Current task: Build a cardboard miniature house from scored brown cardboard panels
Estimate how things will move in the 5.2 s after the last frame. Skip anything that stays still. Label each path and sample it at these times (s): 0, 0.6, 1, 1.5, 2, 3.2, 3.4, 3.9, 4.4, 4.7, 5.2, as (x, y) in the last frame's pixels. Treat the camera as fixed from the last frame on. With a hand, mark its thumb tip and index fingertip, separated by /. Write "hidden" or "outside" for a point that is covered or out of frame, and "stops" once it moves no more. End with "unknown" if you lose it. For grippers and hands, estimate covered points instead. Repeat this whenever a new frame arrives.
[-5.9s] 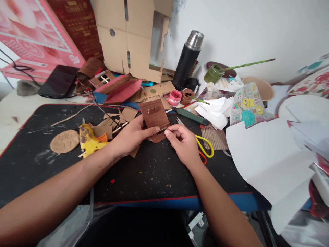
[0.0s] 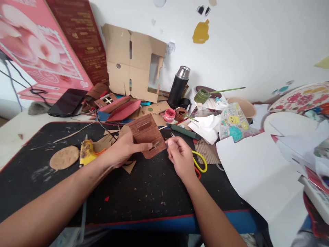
brown cardboard house panel with window: (148, 136) (148, 130) (143, 122) (149, 126) (150, 127) stops
left hand: (155, 146)/(156, 132) (151, 137)/(151, 124) (144, 127)/(143, 120) (149, 132)/(149, 123) (150, 133)/(150, 125) stops
right hand: (168, 139)/(166, 145) (159, 134)/(160, 142) (153, 131)/(154, 135) (149, 138)/(149, 139) (150, 138)/(151, 142) (150, 139)/(151, 142) (151, 138)/(153, 143) (154, 135)/(158, 145) stops

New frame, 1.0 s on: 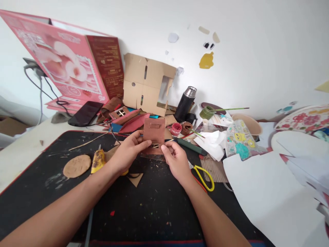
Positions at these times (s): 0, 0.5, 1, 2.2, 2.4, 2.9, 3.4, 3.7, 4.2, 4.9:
brown cardboard house panel with window: (154, 135) (159, 139) (160, 141) stops
left hand: (156, 140)/(153, 133) (159, 145)/(158, 137) (160, 147)/(159, 139) stops
right hand: (162, 145)/(163, 149) (158, 151)/(157, 152) (159, 151)/(159, 155) (159, 152)/(158, 155) (160, 152)/(161, 156) (163, 149)/(166, 158) stops

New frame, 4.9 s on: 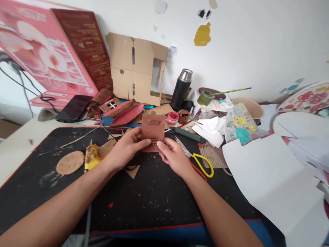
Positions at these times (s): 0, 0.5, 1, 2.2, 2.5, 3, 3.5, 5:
left hand: (154, 140)/(155, 130) (154, 140)/(154, 130) (154, 141)/(154, 130) (151, 135)/(153, 132) (151, 135)/(152, 132) (150, 134)/(151, 133) (150, 134)/(151, 131) (155, 140)/(155, 134)
right hand: (157, 141)/(159, 149) (156, 141)/(159, 149) (156, 141)/(159, 149) (156, 142)/(160, 150) (156, 142)/(158, 149) (157, 140)/(159, 149) (156, 142)/(158, 149) (153, 147)/(153, 148)

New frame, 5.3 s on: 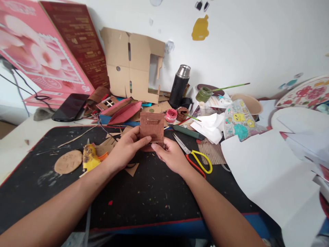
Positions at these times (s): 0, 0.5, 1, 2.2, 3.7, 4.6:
left hand: (154, 138)/(153, 131) (154, 138)/(154, 132) (156, 141)/(155, 133) (157, 139)/(154, 136) stops
right hand: (151, 145)/(152, 146) (150, 145)/(152, 146) (151, 146)/(152, 148) (154, 139)/(158, 148) stops

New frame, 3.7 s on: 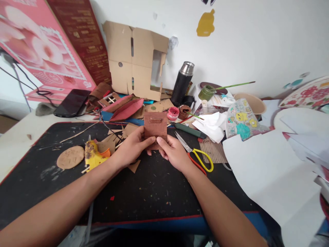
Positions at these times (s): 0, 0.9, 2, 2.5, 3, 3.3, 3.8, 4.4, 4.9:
brown cardboard house panel with window: (155, 130) (155, 129) (154, 128) (151, 125) (151, 124) stops
left hand: (159, 137)/(157, 135) (159, 138)/(157, 134) (155, 131)/(155, 131) (150, 126)/(150, 128) (148, 126)/(150, 124) (148, 126)/(150, 124) (146, 125)/(147, 121) (146, 124)/(149, 119) (149, 126)/(150, 124)
right hand: (156, 137)/(158, 145) (156, 137)/(157, 145) (160, 133)/(161, 145) (161, 132)/(163, 146) (162, 132)/(163, 147) (163, 132)/(165, 143) (168, 130)/(167, 138) (170, 131)/(172, 140) (170, 130)/(169, 140)

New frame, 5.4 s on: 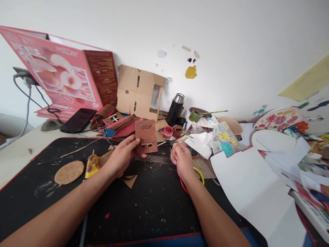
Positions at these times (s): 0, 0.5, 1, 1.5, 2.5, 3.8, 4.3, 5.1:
right hand: (172, 143)/(176, 153) (166, 150)/(165, 149) (164, 153)/(163, 153) (162, 152)/(162, 153) (156, 142)/(160, 143) (159, 148)/(157, 149) (155, 148)/(156, 149) (164, 141)/(165, 144)

